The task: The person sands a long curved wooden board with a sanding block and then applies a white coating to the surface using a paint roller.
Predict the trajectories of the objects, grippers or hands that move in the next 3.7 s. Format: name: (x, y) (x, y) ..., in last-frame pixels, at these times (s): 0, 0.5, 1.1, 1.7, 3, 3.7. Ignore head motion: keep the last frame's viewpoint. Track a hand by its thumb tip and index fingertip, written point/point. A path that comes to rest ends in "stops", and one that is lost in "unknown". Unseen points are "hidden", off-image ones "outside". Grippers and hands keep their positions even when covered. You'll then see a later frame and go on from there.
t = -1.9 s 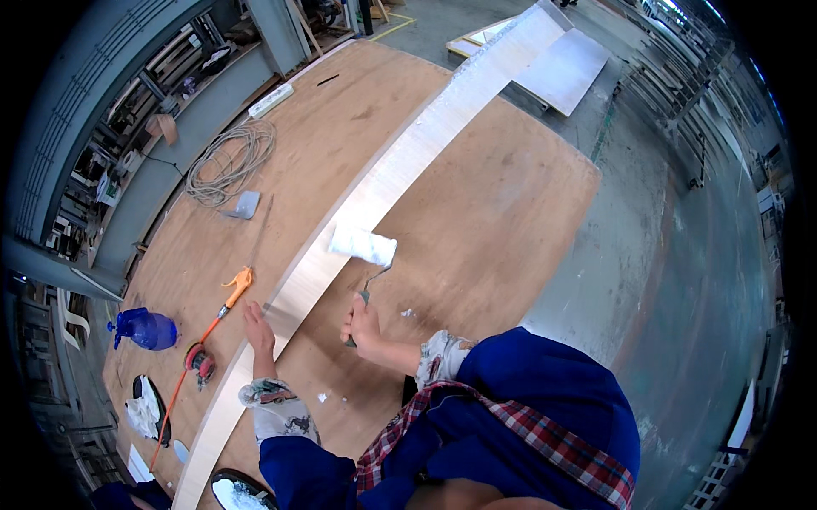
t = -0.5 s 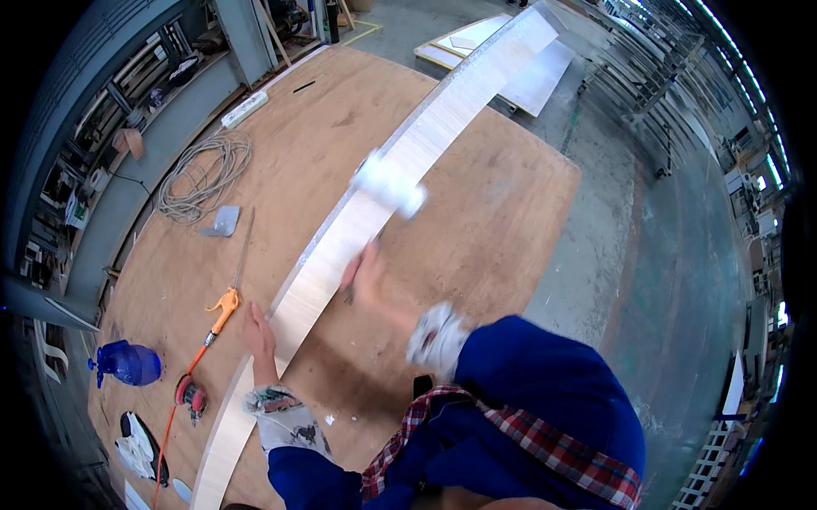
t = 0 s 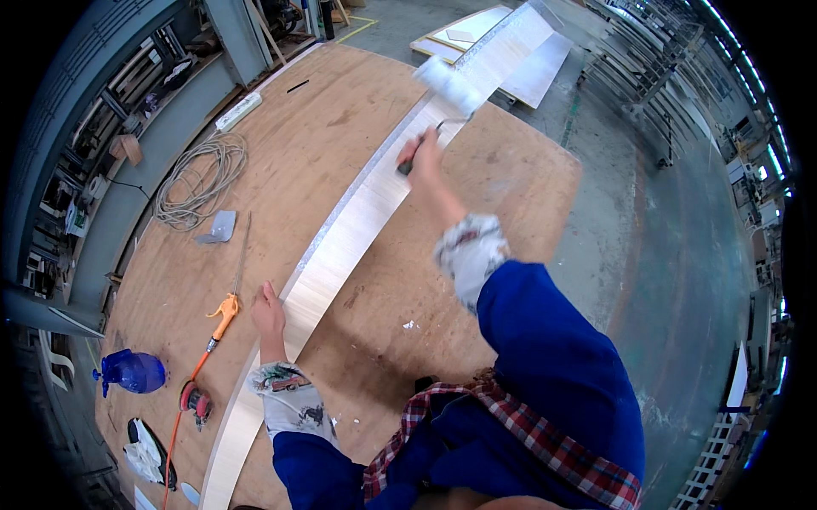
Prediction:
white paint roller with dark handle: (448, 93) (341, 257) (377, 216) (499, 39) (527, 49) (541, 20)
left hand: (267, 285)/(266, 288) (265, 289)/(262, 288) (265, 288)/(259, 287) (263, 296)/(248, 288) (341, 159)/(332, 183) (338, 155)/(329, 181)
right hand: (432, 132)/(415, 145) (343, 300)/(333, 321) (377, 257)/(361, 282) (478, 73)/(457, 86) (522, 75)/(512, 84) (527, 47)/(516, 55)

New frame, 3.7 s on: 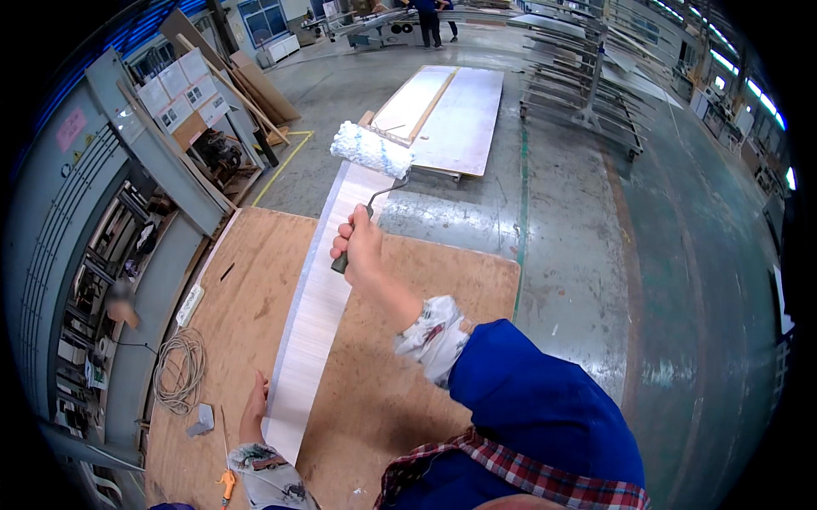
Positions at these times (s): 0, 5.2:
white paint roller with dark handle: (373, 156) (362, 100)
right hand: (366, 210)/(356, 230) (408, 120)/(412, 138)

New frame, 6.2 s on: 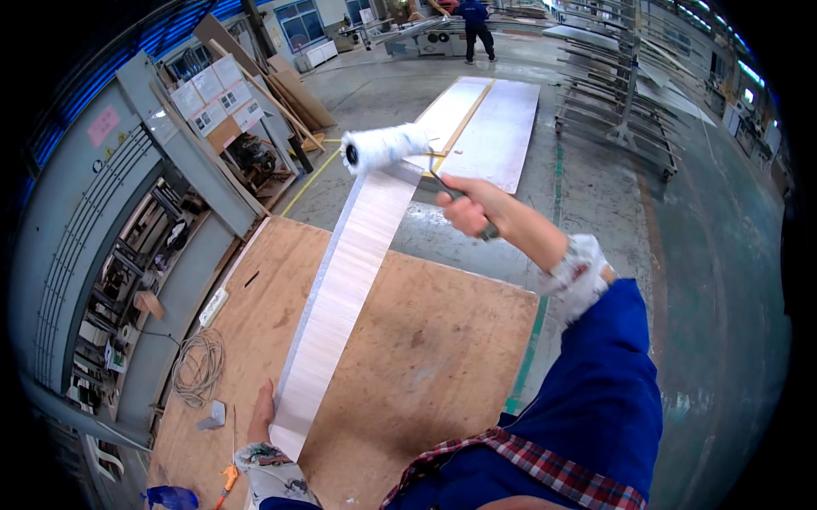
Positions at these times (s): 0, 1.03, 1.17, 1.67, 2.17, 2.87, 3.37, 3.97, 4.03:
white paint roller with dark handle: (388, 149) (387, 242) (366, 234) (376, 242) (324, 317) (282, 442) (271, 499) outside outside
left hand: (266, 381)/(272, 389) (270, 379)/(279, 388) (272, 376)/(281, 385) (272, 375)/(283, 383) (258, 407)/(269, 403) outside outside outside outside
right hand: (445, 178)/(452, 198) (428, 299)/(423, 322) (389, 290)/(382, 309) (363, 295)/(355, 312) (339, 347)/(334, 365) (300, 466)/(295, 478) outside outside outside

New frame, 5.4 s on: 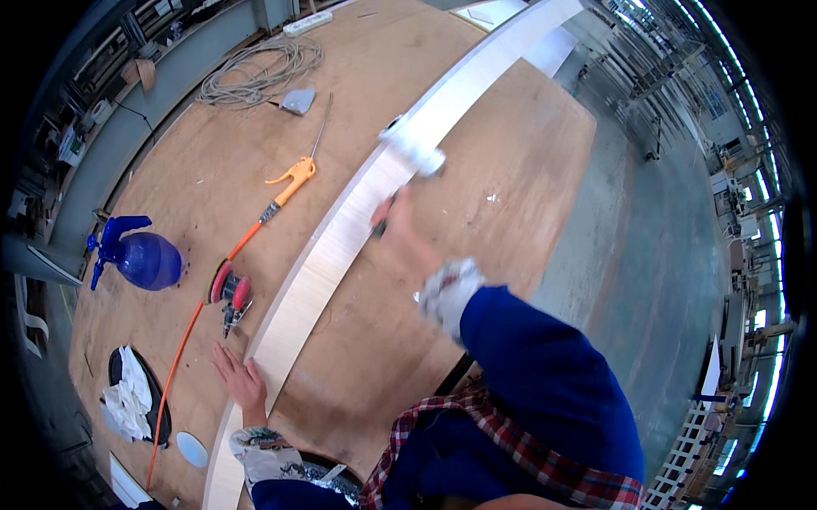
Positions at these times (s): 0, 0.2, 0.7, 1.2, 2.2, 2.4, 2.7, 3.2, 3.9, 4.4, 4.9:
white paint roller with dark handle: (412, 149) (445, 119) (437, 145) (399, 143) (344, 223) (454, 92) (361, 203) (445, 97) (412, 125) (517, 76) (527, 89)
left hand: (248, 360)/(224, 346) (249, 359)/(225, 345) (281, 356)/(254, 364) (372, 322)/(348, 342) (368, 327)/(346, 345) (372, 323)/(348, 344) (372, 318)/(348, 339) (371, 319)/(348, 341) (373, 323)/(349, 339) (391, 229)/(372, 227) (389, 227)/(374, 224)
right hand: (408, 190)/(386, 204) (436, 154)/(419, 173) (487, 166)/(490, 174) (434, 111)/(434, 104) (376, 169)/(374, 161) (479, 68)/(477, 59) (390, 157)/(394, 146) (467, 73)/(467, 66) (445, 92)/(442, 85) (552, 90)/(558, 107) (558, 108)/(559, 124)

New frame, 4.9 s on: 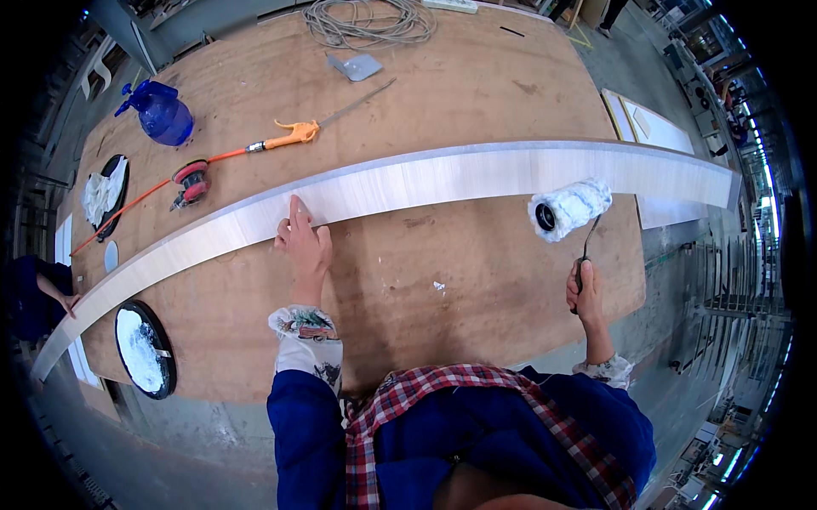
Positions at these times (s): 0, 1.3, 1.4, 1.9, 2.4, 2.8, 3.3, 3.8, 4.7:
white paint roller with dark handle: (572, 212) (206, 299) (168, 336) (148, 353) (150, 358) (138, 319) (236, 217) (256, 197) (238, 202)
red and black pneumatic sander: (192, 184) (192, 184) (192, 184) (192, 184) (192, 184) (192, 184) (192, 184) (196, 186) (229, 123)
left hand: (319, 233)/(309, 221) (231, 400)/(235, 375) (229, 395)/(236, 370) (220, 397)/(240, 384) (192, 410)/(204, 399) (205, 387)/(215, 388) (228, 347)/(227, 350) (194, 207)/(190, 195) (206, 320)/(199, 317)
right hand: (586, 260)/(574, 276) (268, 322)/(284, 323) (216, 346)/(230, 347) (157, 347)/(168, 343) (155, 351)/(166, 345) (160, 330)/(180, 338) (260, 196)/(293, 193) (291, 185)/(318, 197) (262, 183)/(292, 183)

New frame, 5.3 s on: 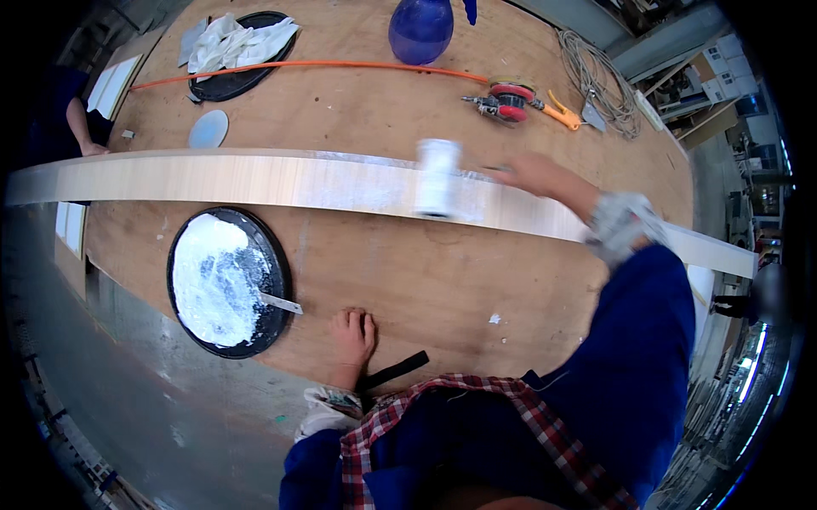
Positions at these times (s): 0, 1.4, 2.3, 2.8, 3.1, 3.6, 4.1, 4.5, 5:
white paint roller with dark handle: (440, 177) (397, 183) (616, 220) (580, 207) (684, 244) (582, 226) (642, 225) (359, 189) (514, 205)
left hand: (370, 317)/(364, 312) (375, 315)/(365, 312) (478, 305)/(458, 292) (462, 301)/(443, 291) (459, 298)/(441, 289) (457, 300)/(442, 290) (482, 302)/(462, 290) (501, 310)/(483, 292) (385, 346)/(379, 324)
right hand: (499, 180)/(507, 172) (457, 178)/(466, 174) (647, 229)/(649, 226) (620, 213)/(611, 201) (704, 248)/(710, 250) (616, 224)/(608, 209) (669, 234)/(673, 235) (423, 176)/(440, 176) (553, 198)/(566, 197)

